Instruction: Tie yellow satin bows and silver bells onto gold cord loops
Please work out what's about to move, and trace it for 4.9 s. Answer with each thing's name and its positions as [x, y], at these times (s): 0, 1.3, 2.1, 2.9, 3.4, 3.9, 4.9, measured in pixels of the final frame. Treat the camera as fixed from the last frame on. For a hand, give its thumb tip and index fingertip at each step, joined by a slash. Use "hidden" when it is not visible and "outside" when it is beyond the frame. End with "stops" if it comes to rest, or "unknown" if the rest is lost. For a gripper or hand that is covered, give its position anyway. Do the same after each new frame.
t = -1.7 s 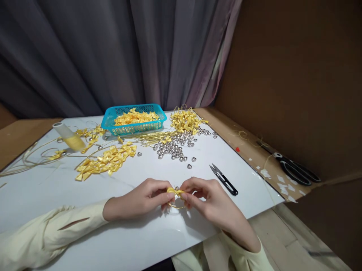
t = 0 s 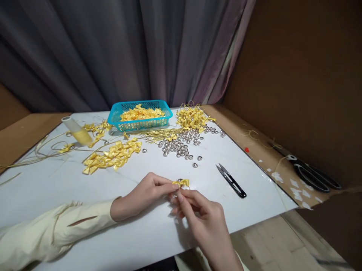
yellow satin bow with bell and gold cord loop: [182, 183] [181, 181] [180, 181] [181, 186] [184, 198] [183, 193] [184, 201]
thin yellow thread: hidden hidden hidden [183, 201] [187, 202] [191, 202] [184, 191]
left hand: [181, 185]/[178, 205] [179, 185]/[175, 201] [178, 186]/[180, 199] [179, 192]/[172, 208] [179, 205]/[178, 213] [179, 200]/[178, 211] [178, 211]/[177, 216]
right hand: [179, 195]/[173, 198] [178, 196]/[172, 194] [184, 190]/[190, 182] [185, 207]/[192, 222] [185, 184]/[191, 197] [193, 196]/[200, 210] [187, 184]/[189, 196]

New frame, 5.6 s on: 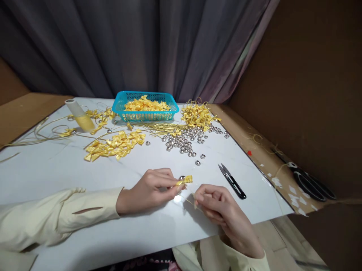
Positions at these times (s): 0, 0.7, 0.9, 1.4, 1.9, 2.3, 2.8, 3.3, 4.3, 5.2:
yellow satin bow with bell and gold cord loop: [184, 181] [183, 177] [182, 174] [181, 172] [183, 175] [184, 175] [188, 179] [187, 177] [185, 175] [185, 191]
thin yellow thread: [188, 199] [187, 189] [186, 193] hidden hidden hidden hidden hidden hidden hidden
left hand: [183, 187]/[186, 196] [182, 180]/[183, 190] [181, 178]/[184, 186] [181, 176]/[184, 182] [182, 178]/[176, 194] [182, 179]/[178, 193] [187, 176]/[179, 193] [187, 180]/[182, 193] [186, 178]/[181, 191] [184, 195]/[177, 207]
right hand: [193, 194]/[199, 208] [199, 193]/[195, 206] [199, 191]/[195, 200] [178, 191]/[189, 177] [178, 189]/[177, 183] [180, 190]/[176, 183] [181, 190]/[173, 191] [182, 190]/[173, 190] [183, 188]/[185, 187] [190, 183]/[200, 181]

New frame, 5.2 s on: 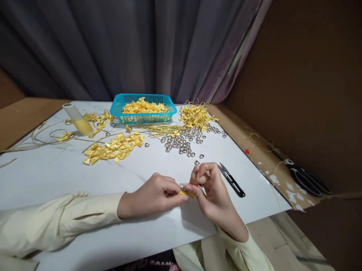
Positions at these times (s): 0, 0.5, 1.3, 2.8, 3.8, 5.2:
yellow satin bow with bell and gold cord loop: [184, 192] [187, 194] [185, 196] [188, 196] [182, 206] [187, 198]
thin yellow thread: hidden [192, 183] hidden [195, 192] [188, 196] [195, 187]
left hand: [184, 195]/[177, 208] [187, 197]/[180, 209] [187, 198]/[186, 205] [191, 195]/[188, 204] [184, 204]/[181, 211] [189, 191]/[183, 207]
right hand: [189, 183]/[199, 181] [197, 173]/[212, 167] [213, 171]/[207, 159] [200, 190]/[201, 201] [194, 178]/[201, 191] [207, 168]/[205, 182]

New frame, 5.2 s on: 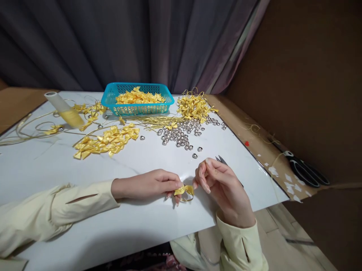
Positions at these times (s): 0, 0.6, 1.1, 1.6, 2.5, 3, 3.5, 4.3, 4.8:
yellow satin bow with bell and gold cord loop: [184, 191] [184, 194] [184, 184] [183, 183] [184, 181] [184, 182] [184, 191] stops
left hand: [186, 185]/[180, 201] [185, 188]/[179, 202] [184, 180]/[179, 195] [182, 179]/[179, 195] [183, 181]/[181, 195] [187, 180]/[182, 194] [186, 192]/[181, 204] [187, 191]/[180, 205] [187, 198]/[183, 206]
right hand: [206, 161]/[203, 175] [209, 158]/[207, 170] [205, 166]/[200, 178] [191, 181]/[180, 190] [189, 181]/[179, 190] [189, 179]/[180, 192] [209, 165]/[207, 177] [178, 199]/[181, 199] [183, 194]/[183, 208]

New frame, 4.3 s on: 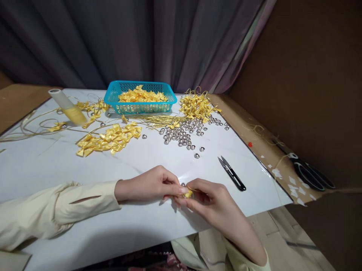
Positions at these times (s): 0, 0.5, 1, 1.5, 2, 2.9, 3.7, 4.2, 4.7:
yellow satin bow with bell and gold cord loop: [186, 193] [186, 191] [186, 193] [185, 192] [185, 188] [186, 202] [175, 199] [174, 200] [171, 197]
black thread snips: [232, 175] [232, 175] [232, 175] [232, 175] [232, 175] hidden [233, 173] [200, 213] [189, 204]
left hand: [190, 191]/[181, 205] [189, 198]/[185, 206] [187, 198]/[184, 207] [187, 196]/[184, 203] [187, 187]/[182, 193] [187, 200]/[191, 205] [185, 189]/[185, 193] [187, 184]/[186, 189] [187, 186]/[188, 191]
right hand: [180, 199]/[183, 199] [185, 194]/[184, 208] [189, 193]/[187, 206] [187, 195]/[187, 207] [194, 186]/[190, 193] [217, 150]/[214, 150] [237, 176]/[229, 172] [189, 213]/[184, 210] [177, 204]/[172, 194]

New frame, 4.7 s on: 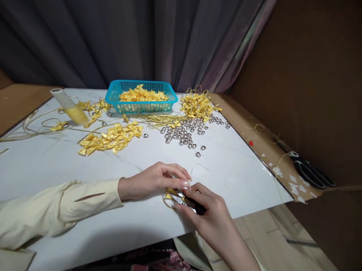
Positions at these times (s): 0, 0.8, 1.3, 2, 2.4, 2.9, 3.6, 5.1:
yellow satin bow with bell and gold cord loop: [173, 196] [169, 195] [172, 197] [175, 196] [177, 192] [179, 184] [181, 191] [179, 180]
black thread snips: [191, 202] [189, 202] [212, 194] [216, 180] [222, 185] stops
thin yellow thread: [191, 173] [191, 173] [175, 160] stops
left hand: [189, 184]/[190, 190] [190, 184]/[191, 190] [174, 152]/[174, 157] [177, 194]/[170, 197] [175, 192]/[173, 194] [176, 188]/[177, 185] [184, 178]/[175, 192] [180, 185]/[183, 188]
right hand: [179, 203]/[174, 193] [181, 200]/[174, 197] [203, 191]/[200, 186] [210, 181]/[208, 169] [185, 203]/[175, 195] [189, 192]/[182, 190] [191, 193]/[183, 185] [192, 174]/[187, 168]

